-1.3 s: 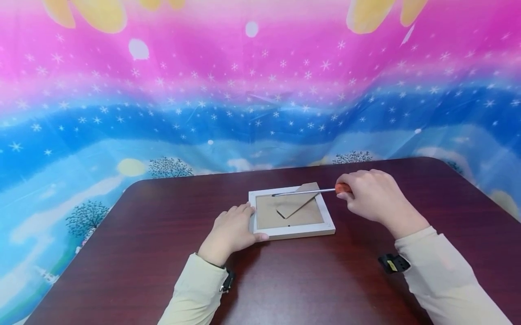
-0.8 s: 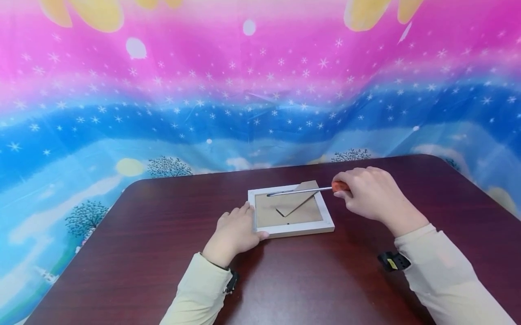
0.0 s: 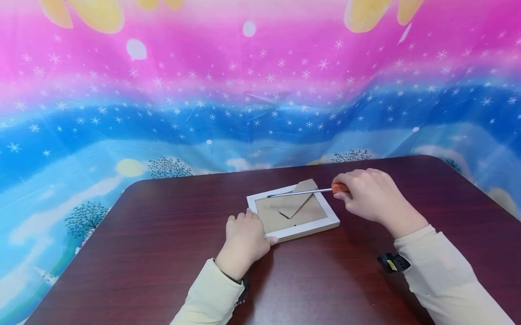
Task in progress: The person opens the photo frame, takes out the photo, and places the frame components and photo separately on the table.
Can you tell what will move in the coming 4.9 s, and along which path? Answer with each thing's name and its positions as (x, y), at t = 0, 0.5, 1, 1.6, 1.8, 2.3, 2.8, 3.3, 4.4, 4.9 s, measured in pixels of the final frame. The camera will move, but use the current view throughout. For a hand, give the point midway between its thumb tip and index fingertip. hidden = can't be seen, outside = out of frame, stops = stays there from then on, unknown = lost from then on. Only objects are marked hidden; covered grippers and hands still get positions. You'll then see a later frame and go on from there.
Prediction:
orange and black screwdriver: (334, 190) (333, 190) (334, 190) (334, 190) (335, 188) (345, 180) (362, 175) (362, 177) stops
right hand: (339, 190) (339, 192) (339, 192) (339, 191) (340, 190) (350, 183) (366, 178) stops

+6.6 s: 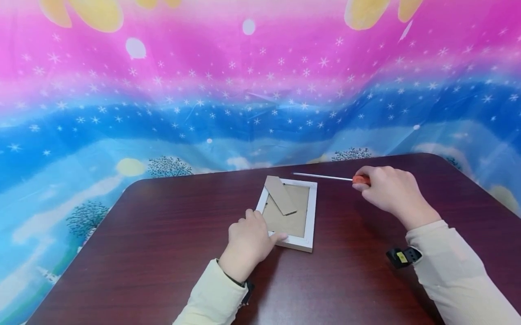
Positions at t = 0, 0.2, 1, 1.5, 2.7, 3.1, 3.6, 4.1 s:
orange and black screwdriver: (355, 180) (354, 180) (353, 180) (353, 181) (346, 183) (343, 186) (337, 193) (334, 196)
left hand: (272, 230) (266, 219) (276, 223) stops
right hand: (360, 183) (360, 183) (359, 184) (358, 184) (351, 185) (348, 189) (343, 196) (339, 199)

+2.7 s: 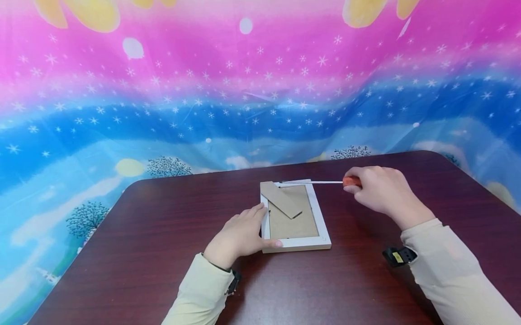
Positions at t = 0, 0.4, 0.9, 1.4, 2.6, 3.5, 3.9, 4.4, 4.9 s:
orange and black screwdriver: (345, 182) (342, 184) (336, 191) (333, 195) (317, 190) (286, 182) (267, 175) (279, 175) (291, 186)
right hand: (350, 184) (347, 188) (342, 194) (339, 198) (331, 189) (290, 184) (270, 190) (276, 189) (295, 192)

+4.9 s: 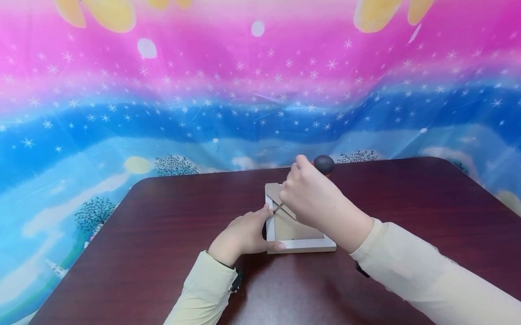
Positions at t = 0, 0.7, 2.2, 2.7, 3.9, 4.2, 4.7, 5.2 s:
orange and black screwdriver: (300, 187) (325, 190) (347, 180) (359, 177) (392, 181) (396, 185) (398, 190) (397, 196)
right hand: (303, 193) (336, 193) (351, 182) (362, 179) (391, 183) (397, 187) (402, 194) (400, 201)

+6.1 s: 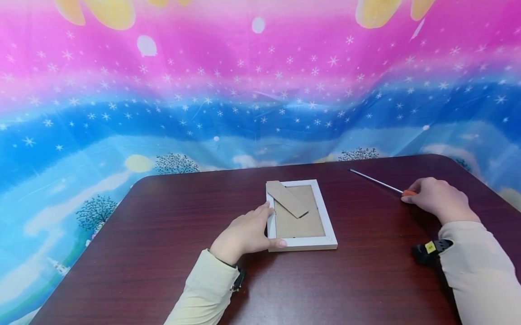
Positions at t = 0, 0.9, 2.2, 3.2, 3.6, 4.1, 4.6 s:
wooden photo frame: (300, 213) (300, 214) (300, 214) (300, 212) (299, 209) (301, 197) (297, 194)
left hand: (283, 226) (279, 222) (278, 235) (279, 233) (277, 228) (277, 207) (269, 190)
right hand: (409, 197) (383, 188) (330, 227) (329, 227) (334, 218) (339, 190) (340, 180)

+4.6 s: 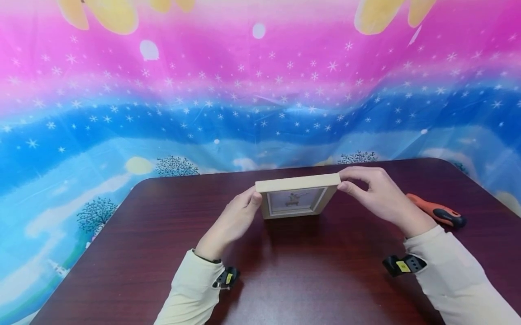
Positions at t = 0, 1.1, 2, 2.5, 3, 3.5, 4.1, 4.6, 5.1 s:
wooden photo frame: (296, 196) (294, 193) (298, 196) (302, 192) (318, 195) (335, 204) (338, 213) (338, 213) (328, 213)
left hand: (269, 192) (274, 197) (278, 203) (286, 203) (296, 198) (316, 208) (317, 215) (317, 215) (304, 212)
right hand: (339, 182) (318, 192) (317, 196) (326, 186) (340, 178) (354, 186) (355, 201) (355, 199) (349, 197)

